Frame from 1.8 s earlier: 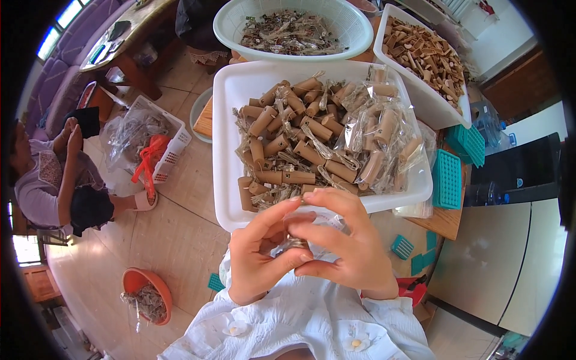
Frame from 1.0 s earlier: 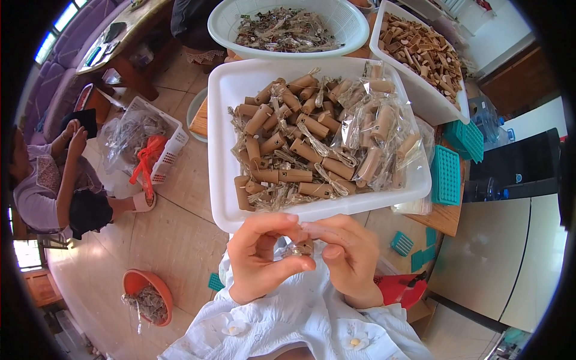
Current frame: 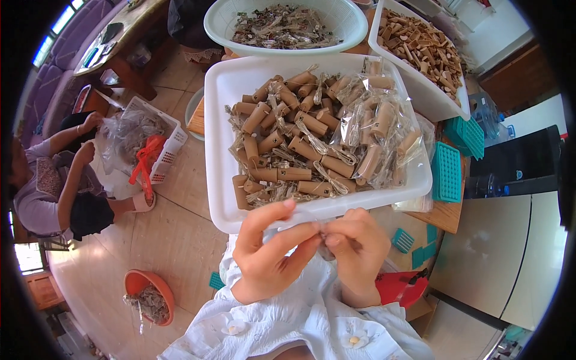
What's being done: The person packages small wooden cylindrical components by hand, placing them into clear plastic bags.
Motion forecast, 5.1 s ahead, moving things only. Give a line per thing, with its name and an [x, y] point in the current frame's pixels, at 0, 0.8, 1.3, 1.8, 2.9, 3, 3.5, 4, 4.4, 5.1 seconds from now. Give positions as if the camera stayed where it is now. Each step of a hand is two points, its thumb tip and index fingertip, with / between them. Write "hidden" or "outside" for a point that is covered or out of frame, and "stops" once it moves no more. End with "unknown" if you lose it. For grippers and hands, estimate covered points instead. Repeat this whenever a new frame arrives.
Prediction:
wooden cylinder in clear bag: [326, 247] [320, 261] [316, 255] [335, 269] [336, 258] [358, 233] [375, 130] [348, 140] stops
left hand: [319, 236]/[311, 224] [267, 245]/[271, 242] [297, 240]/[298, 235] [282, 262]/[300, 264] [322, 264]/[302, 255] [316, 270]/[289, 264] [284, 233]/[295, 230] [314, 276]/[303, 256] [321, 270]/[349, 236] [325, 299]/[338, 289]
right hand: [320, 236]/[324, 228] [328, 257]/[328, 249] [309, 257]/[317, 250] [358, 259]/[344, 256] [340, 244]/[364, 247] [360, 217]/[385, 228] [432, 183]/[448, 171] [413, 203]/[418, 191] [429, 261]/[429, 223] [317, 185]/[319, 178]

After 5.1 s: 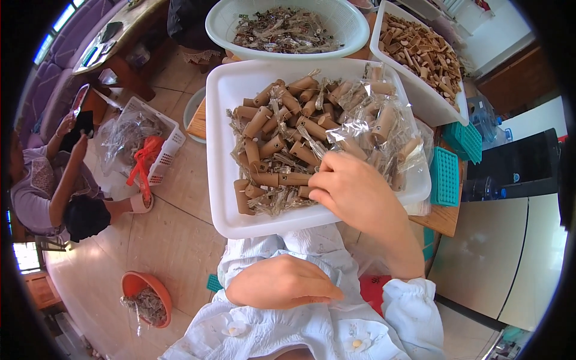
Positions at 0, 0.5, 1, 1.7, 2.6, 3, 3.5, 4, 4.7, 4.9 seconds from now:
wooden cylinder with cord: hidden hidden [328, 161] hidden [341, 233] [323, 212] [322, 229] [328, 234] [343, 204] [415, 208]
small clear plastic bag: hidden [347, 289] [329, 287] [333, 281] [279, 256] [279, 296] [308, 290] [307, 282] [307, 247] [313, 248]
left hand: [325, 303]/[338, 293] [325, 298]/[335, 290] [307, 287]/[318, 280] [308, 273]/[321, 272] [288, 277]/[263, 230] [281, 267]/[280, 270] [313, 288]/[324, 277] [316, 278]/[315, 266] [306, 254]/[304, 233] [311, 259]/[303, 228]
right hand: [318, 191]/[320, 184] [321, 191]/[322, 186] [319, 171]/[313, 156] [310, 179]/[301, 166] [323, 247]/[327, 218] [318, 231]/[316, 202] [345, 231]/[322, 214] [358, 254]/[329, 212] [359, 224]/[354, 187] [408, 237]/[422, 197]

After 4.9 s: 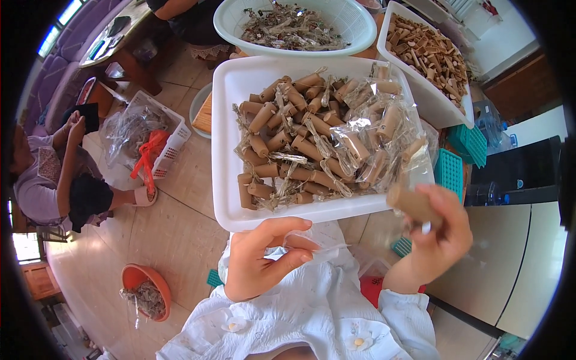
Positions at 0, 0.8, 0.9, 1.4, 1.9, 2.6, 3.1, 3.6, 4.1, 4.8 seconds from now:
wooden cylinder with cord: [415, 206] [339, 240] [336, 245] [316, 240] [308, 240] [313, 259] [317, 274] [321, 265] [325, 256] [343, 268]
small clear plastic bag: [312, 244] [330, 237] [329, 242] [317, 238] [318, 233] [325, 249] [317, 273] [324, 265] [332, 259] [352, 265]
left hand: [310, 254]/[302, 223] [329, 265]/[328, 224] [329, 262]/[330, 223] [323, 256]/[318, 208] [317, 260]/[308, 205] [312, 243]/[317, 234] [198, 216]/[194, 222] [310, 275]/[303, 254] [296, 244]/[304, 240] [322, 266]/[302, 240]
right hand: [406, 234]/[422, 195] [354, 259]/[348, 233] [351, 255]/[345, 232] [327, 268]/[330, 230] [346, 235]/[352, 191] [331, 246]/[329, 236] [335, 267]/[329, 265] [344, 260]/[334, 255] [350, 234]/[332, 232] [379, 252]/[369, 255]

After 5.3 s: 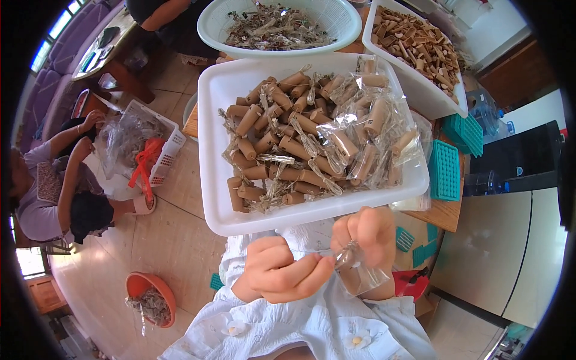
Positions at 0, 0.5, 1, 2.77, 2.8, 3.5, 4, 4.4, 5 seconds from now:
wooden cylinder with cord: [352, 275] [407, 138] [374, 72] stops
small clear plastic bag: [359, 271] [406, 138] [375, 71] stops
wooden cylinder with cord: [248, 120] [248, 120] [248, 120] [248, 120] [248, 120] [256, 107] [310, 131] [320, 236] [312, 249]
small clear plastic bag: hidden hidden hidden [361, 281] [364, 279] [333, 292] [261, 266] [255, 267] [269, 286]
left hand: [311, 255]/[330, 259] [302, 255]/[307, 262] [286, 247]/[291, 248] [334, 279]/[354, 271] [336, 281]/[355, 271] [314, 289]/[321, 282] [252, 261]/[262, 251] [234, 271]/[241, 254] [242, 280]/[251, 274]
right hand: [359, 253]/[370, 253] [424, 103]/[432, 93] [431, 191]/[438, 177] [341, 171]/[328, 155] [325, 153]/[315, 138] [274, 113]/[278, 100] [339, 135]/[313, 126] [336, 248]/[322, 215] [327, 245]/[317, 227]

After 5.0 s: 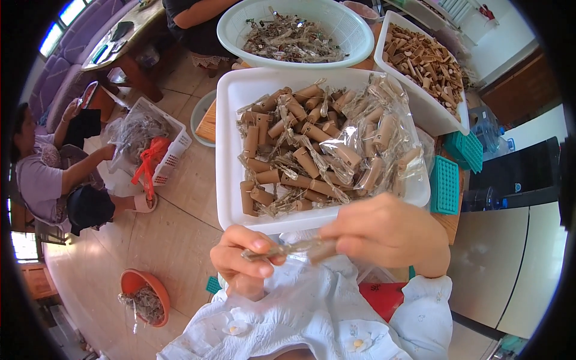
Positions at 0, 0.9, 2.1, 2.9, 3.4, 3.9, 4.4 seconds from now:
wooden cylinder with cord: [326, 249] [325, 219] [445, 211] [358, 241] [354, 229] [333, 234] [314, 239]
small clear plastic bag: [284, 283] [314, 281] [332, 242] [337, 241] [339, 231] [331, 234] [321, 236]
left hand: [257, 277]/[266, 272] [313, 269]/[310, 268] [317, 246]/[318, 228] [330, 255]/[333, 221] [329, 246]/[330, 211] [322, 250]/[314, 215] [318, 252]/[309, 210]
right hand: [340, 246]/[330, 230] [343, 214]/[325, 210] [424, 225]/[437, 192] [373, 253]/[364, 220] [369, 241]/[367, 212] [354, 236]/[354, 215] [337, 250]/[331, 233]

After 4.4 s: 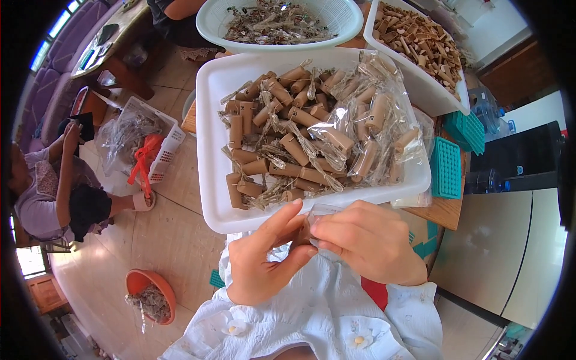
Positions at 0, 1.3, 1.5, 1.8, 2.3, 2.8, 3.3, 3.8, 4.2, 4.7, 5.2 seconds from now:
wooden cylinder with cord: [304, 234] [307, 235] [307, 240] [323, 229] [329, 235] [335, 241] [341, 247] [318, 262] [327, 262] [341, 223] [375, 112]
small clear plastic bag: [311, 230] [313, 236] [312, 240] [324, 231] [308, 250] [313, 242] [342, 248] [321, 263] [332, 262] [341, 225] [375, 112]
left hand: [310, 247]/[296, 203] [304, 250]/[289, 191] [303, 255]/[285, 200] [293, 242]/[272, 229] [294, 241]/[299, 231] [299, 241]/[303, 232] [243, 260]/[247, 264] [312, 264]/[295, 260] [311, 254]/[294, 252] [302, 279]/[283, 260] [289, 278]/[279, 260]
right hand: [330, 246]/[321, 229] [306, 253]/[320, 206] [320, 248]/[310, 192] [332, 220]/[316, 204] [310, 257]/[307, 242] [308, 259]/[309, 244] [355, 245]/[334, 227] [341, 260]/[312, 242] [360, 241]/[333, 257] [344, 227]/[372, 226] [441, 169]/[457, 150]

